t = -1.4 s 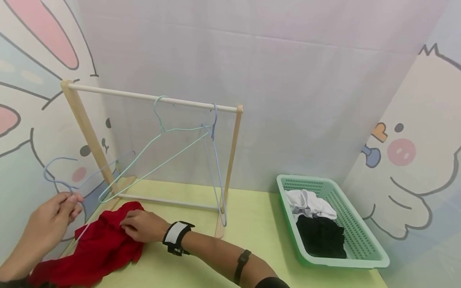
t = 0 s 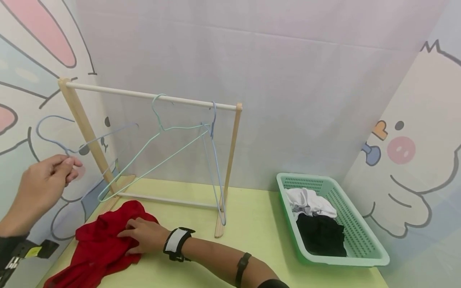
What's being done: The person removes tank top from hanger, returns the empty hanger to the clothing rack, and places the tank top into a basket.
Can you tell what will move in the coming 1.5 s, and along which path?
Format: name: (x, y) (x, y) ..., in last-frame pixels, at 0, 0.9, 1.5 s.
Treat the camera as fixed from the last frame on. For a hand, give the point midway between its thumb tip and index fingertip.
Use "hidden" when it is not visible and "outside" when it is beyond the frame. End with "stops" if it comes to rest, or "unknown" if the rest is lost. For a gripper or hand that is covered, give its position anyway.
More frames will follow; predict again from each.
light blue wire hanger: (90, 162) (91, 132) (103, 139)
left hand: (79, 164) (95, 122) (108, 130)

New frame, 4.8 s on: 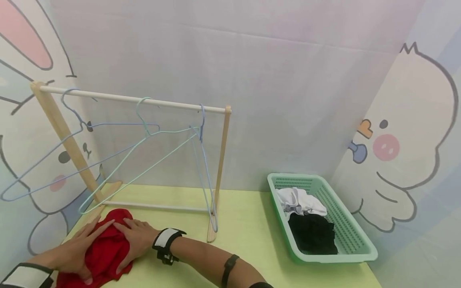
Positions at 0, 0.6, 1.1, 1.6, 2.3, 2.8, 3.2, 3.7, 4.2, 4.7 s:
red tank top: (104, 252) (107, 253) (115, 255) (128, 250) (145, 243) (169, 238) (190, 233) (222, 223) (244, 213) (260, 203)
left hand: (109, 247) (112, 252) (117, 251) (131, 247) (151, 234) (174, 228) (195, 225) (222, 215) (246, 205) (260, 194)
right hand: (118, 244) (119, 249) (129, 249) (142, 244) (159, 232) (179, 228) (198, 225) (230, 214) (253, 203) (269, 194)

